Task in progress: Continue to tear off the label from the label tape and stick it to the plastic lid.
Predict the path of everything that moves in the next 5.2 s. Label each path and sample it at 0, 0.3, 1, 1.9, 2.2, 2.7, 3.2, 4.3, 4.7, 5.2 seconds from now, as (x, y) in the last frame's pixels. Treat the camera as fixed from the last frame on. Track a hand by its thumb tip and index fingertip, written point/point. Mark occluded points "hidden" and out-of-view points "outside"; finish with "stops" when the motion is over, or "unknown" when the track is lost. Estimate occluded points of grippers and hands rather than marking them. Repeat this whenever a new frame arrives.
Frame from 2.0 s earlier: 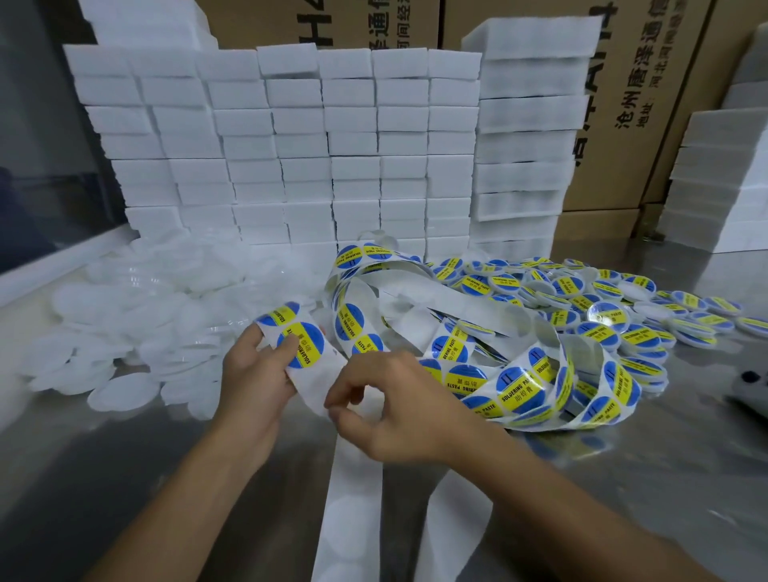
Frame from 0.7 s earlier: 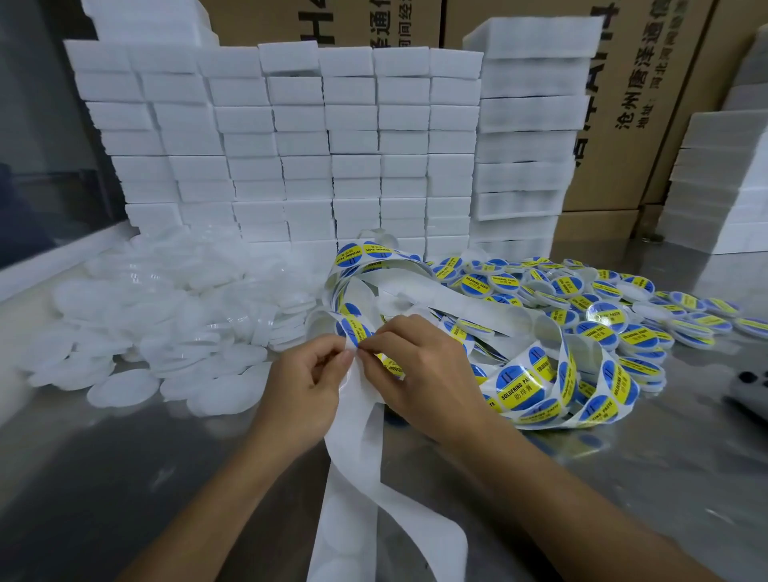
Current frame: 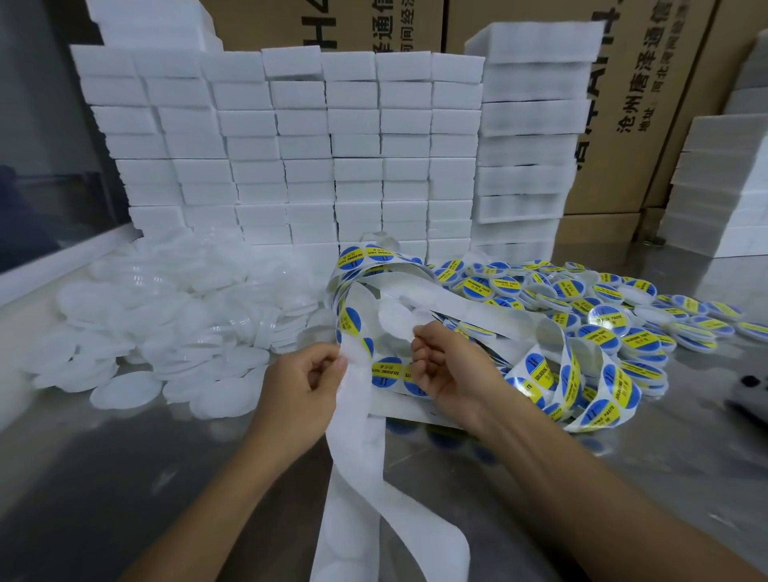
label tape with white backing: (354, 366) (330, 357) (352, 347) stops
round blue and yellow label: (398, 319) (403, 304) (395, 297) (405, 296) (401, 295) (389, 277) (372, 289) (353, 325) (353, 326) (362, 321)
round translucent plastic lid: hidden hidden hidden (267, 378) (275, 381) (315, 310) (347, 323) (351, 327) (352, 327) (359, 323)
left hand: (343, 359)/(353, 363) (318, 326)/(298, 368) (254, 392)/(251, 389) (279, 397)/(275, 387) (299, 369)/(282, 358) (287, 316)/(306, 298) (328, 333)/(337, 314) (334, 339)/(329, 326) (336, 337)/(328, 325) (351, 339)/(342, 312)
right hand: (407, 332)/(410, 337) (414, 317)/(407, 321) (409, 314)/(411, 307) (412, 310)/(415, 306) (404, 312)/(406, 308) (383, 311)/(397, 297) (364, 328)/(385, 306) (370, 325)/(368, 331) (371, 326)/(369, 331) (362, 332)/(373, 307)

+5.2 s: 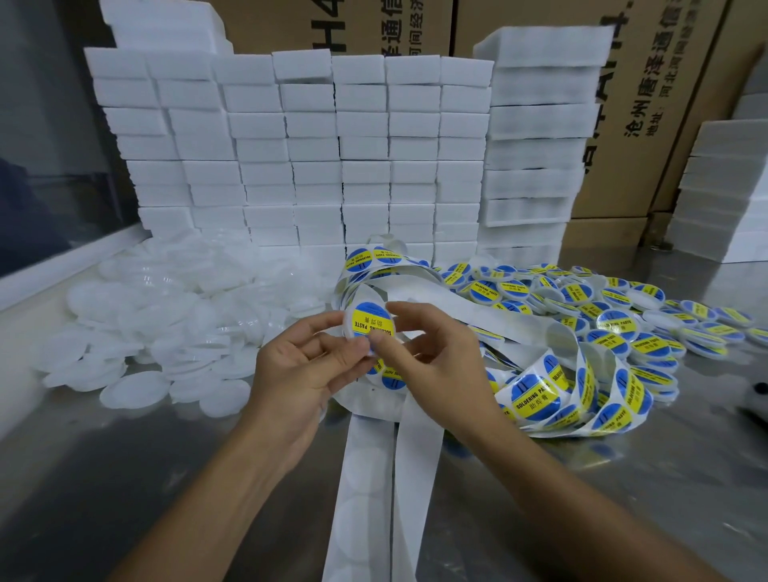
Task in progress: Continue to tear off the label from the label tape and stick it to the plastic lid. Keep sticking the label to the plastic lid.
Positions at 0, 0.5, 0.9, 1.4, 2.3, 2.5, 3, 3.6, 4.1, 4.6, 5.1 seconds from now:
label tape with white backing: (386, 377) (386, 377) (386, 377) (386, 377) (386, 377) (386, 377) (366, 350) (357, 360) (358, 362) (375, 359) (378, 360)
round blue and yellow label: (373, 324) (375, 328) (399, 350) (372, 357) hidden hidden hidden hidden hidden hidden hidden
round translucent plastic lid: (370, 325) (373, 329) (397, 351) (372, 357) hidden hidden hidden hidden hidden hidden hidden
round blue and yellow label: hidden hidden hidden hidden hidden hidden hidden (342, 324) (373, 345) (404, 315) (410, 295)
left hand: (363, 341)/(353, 315) (371, 341)/(375, 315) (383, 355)/(392, 327) (352, 330)/(371, 340) (333, 361)/(317, 349) (326, 367)/(327, 368) (332, 359)/(331, 365) (338, 335)/(350, 333) (359, 361)/(370, 352) (369, 363)/(370, 351) (309, 337)/(323, 350)
right hand: (373, 335)/(384, 310) (373, 332)/(385, 334) (379, 329)/(399, 343) (380, 334)/(384, 334) (505, 272)/(530, 269) (433, 293)/(436, 292) (405, 343)/(403, 336) (367, 361)/(358, 335) (370, 342)/(370, 340) (405, 327)/(406, 335) (427, 308)/(424, 308)

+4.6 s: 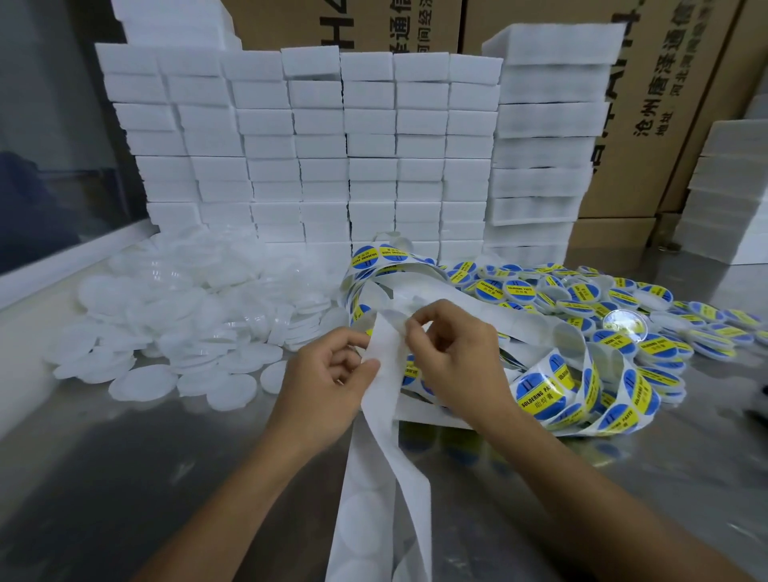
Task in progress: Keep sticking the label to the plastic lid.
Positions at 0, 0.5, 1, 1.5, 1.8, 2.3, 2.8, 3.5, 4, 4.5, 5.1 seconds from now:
round blue and yellow label: (410, 312) (417, 293) (404, 298) (411, 305) (429, 297) (410, 308) (383, 305) (363, 330) (365, 333) (368, 330) (374, 334)
round translucent plastic lid: (320, 406) (320, 406) (320, 406) (319, 393) (306, 365) (294, 351) (347, 324) (363, 331) (367, 332) (371, 329) (378, 333)
left hand: (375, 359)/(377, 347) (316, 333)/(330, 345) (344, 399)/(317, 390) (330, 396)/(319, 402) (296, 367)/(301, 371) (277, 357)/(271, 335) (331, 332)/(327, 327) (345, 339)/(345, 331) (351, 342)/(345, 332) (355, 342)/(346, 334) (362, 341)/(367, 340)
right hand: (412, 324)/(412, 332) (434, 305)/(431, 305) (424, 309)/(419, 298) (426, 307)/(430, 298) (434, 300)/(433, 300) (423, 310)/(422, 308) (401, 309)/(427, 299) (381, 330)/(411, 326) (384, 336)/(409, 339) (385, 329)/(413, 335) (380, 326)/(389, 319)

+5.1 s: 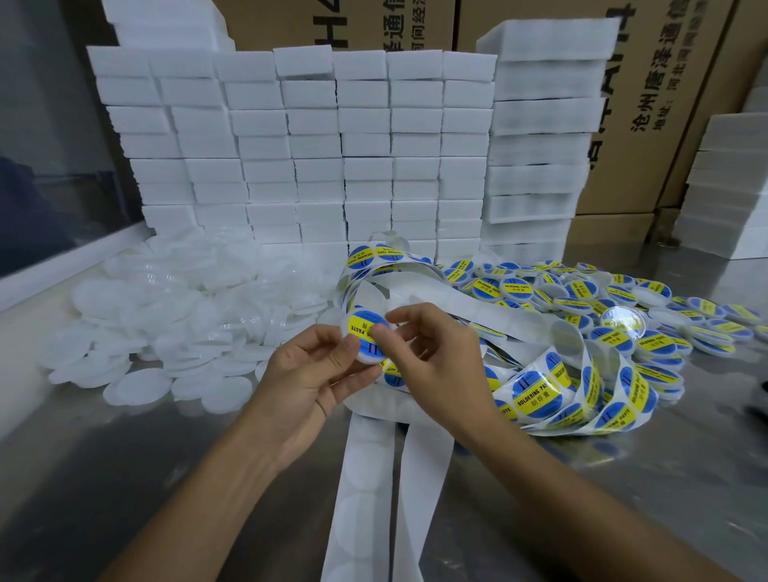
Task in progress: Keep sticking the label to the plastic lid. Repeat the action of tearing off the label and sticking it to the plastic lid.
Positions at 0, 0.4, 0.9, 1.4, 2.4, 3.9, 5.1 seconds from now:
label tape with white backing: (391, 374) (391, 374) (391, 374) (391, 374) (387, 357) (387, 369) (377, 359)
round blue and yellow label: (367, 335) (377, 346) (361, 340) (365, 343) (514, 280) hidden hidden
round translucent plastic lid: (366, 335) (376, 346) (361, 340) (365, 343) (514, 280) hidden hidden
round blue and yellow label: hidden hidden hidden hidden hidden (382, 347) (430, 315)
left hand: (355, 342)/(359, 341) (374, 349)/(369, 350) (342, 331)/(348, 336) (348, 343)/(358, 322) (371, 361)/(374, 345) (379, 362)/(364, 336) (290, 374)/(285, 358)
right hand: (373, 327)/(383, 319) (379, 320)/(390, 341) (371, 345)/(372, 318) (372, 343)/(375, 314) (496, 276)/(511, 278) (389, 362)/(395, 346) (442, 327)/(443, 313)

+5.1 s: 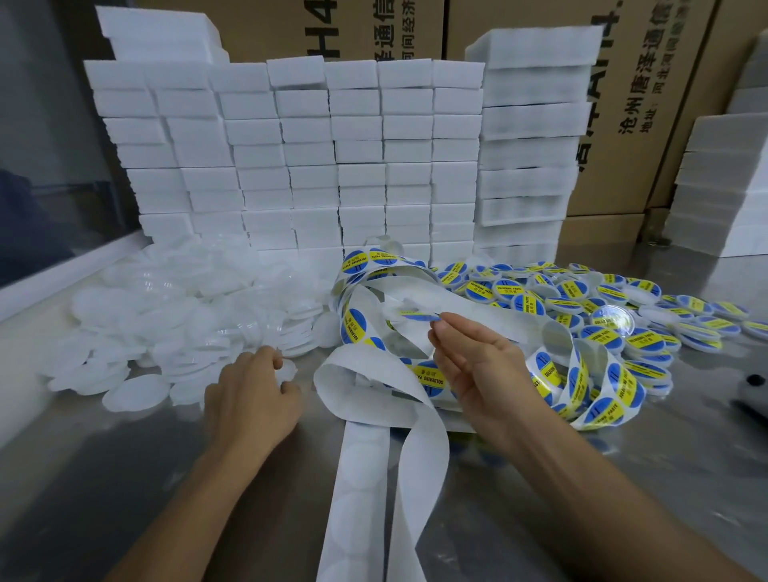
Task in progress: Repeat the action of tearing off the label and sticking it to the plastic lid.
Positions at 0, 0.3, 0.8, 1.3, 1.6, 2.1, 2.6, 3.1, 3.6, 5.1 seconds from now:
round blue and yellow label: (421, 317) (420, 303) (422, 313) (420, 311) (407, 318) (382, 338) (383, 341) (385, 344) (389, 335) (401, 368)
round translucent plastic lid: (282, 373) (288, 383) (303, 317) (329, 318) (345, 322) (374, 338) (378, 342) (381, 344) (386, 335) (401, 367)
left hand: (286, 377)/(282, 362) (279, 388)/(283, 389) (271, 318)/(286, 324) (315, 333)/(313, 319) (331, 338)/(329, 331) (357, 347)/(357, 336) (361, 352)/(362, 337) (365, 354)/(362, 340) (365, 349)/(365, 334) (377, 358)/(383, 352)
right hand: (433, 328)/(434, 314) (435, 324)/(434, 303) (437, 320)/(441, 301) (427, 321)/(431, 318) (419, 322)/(419, 316) (401, 342)/(403, 331) (403, 343)/(405, 333) (402, 344)/(403, 336) (408, 338)/(416, 318) (404, 335)/(408, 351)

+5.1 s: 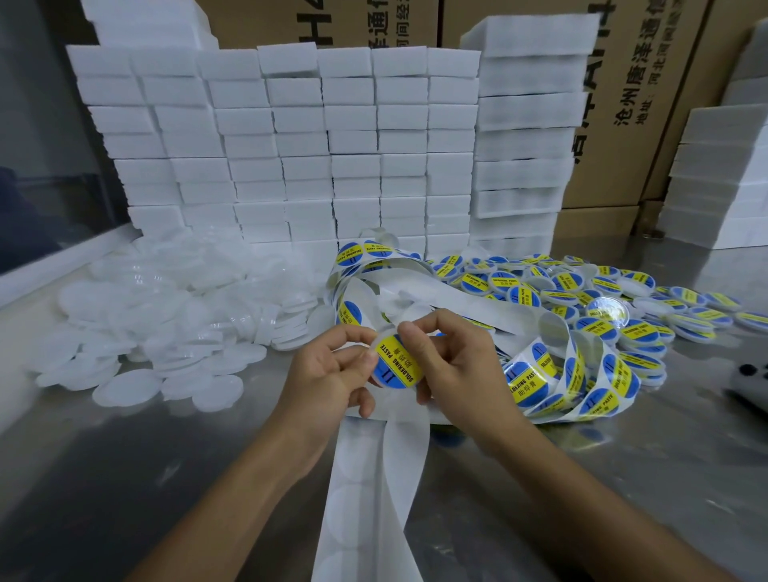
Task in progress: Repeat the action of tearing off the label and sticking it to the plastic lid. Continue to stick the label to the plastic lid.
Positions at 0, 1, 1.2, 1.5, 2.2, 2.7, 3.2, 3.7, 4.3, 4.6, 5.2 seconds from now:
label tape with white backing: (400, 404) (400, 404) (367, 351) (361, 366) (362, 360) (364, 343) (359, 360) (367, 364) (371, 365) (369, 351) (343, 365)
round blue and yellow label: (397, 360) (394, 340) (451, 289) (487, 260) (490, 264) hidden hidden hidden hidden hidden hidden
round translucent plastic lid: (397, 359) (394, 340) (451, 289) (487, 260) (490, 264) hidden hidden hidden hidden hidden hidden
round blue and yellow label: hidden hidden hidden hidden hidden hidden (344, 316) (363, 332) (364, 338) (403, 324) (413, 310)
left hand: (373, 350)/(379, 344) (370, 338)/(373, 346) (370, 344)/(364, 336) (365, 349)/(366, 362) (343, 341)/(357, 331) (379, 359)/(363, 322) (336, 342)/(311, 304) (356, 344)/(336, 308) (360, 358)/(362, 327) (355, 360)/(348, 340) (266, 373)/(244, 371)
right hand: (400, 327)/(404, 343) (378, 359)/(392, 318) (437, 302)/(446, 282) (471, 263)/(487, 257) (482, 256)/(478, 253) (369, 352)/(371, 331) (356, 395)/(351, 349) (377, 352)/(374, 338) (383, 350)/(383, 352) (412, 327)/(406, 334) (420, 322)/(417, 321)

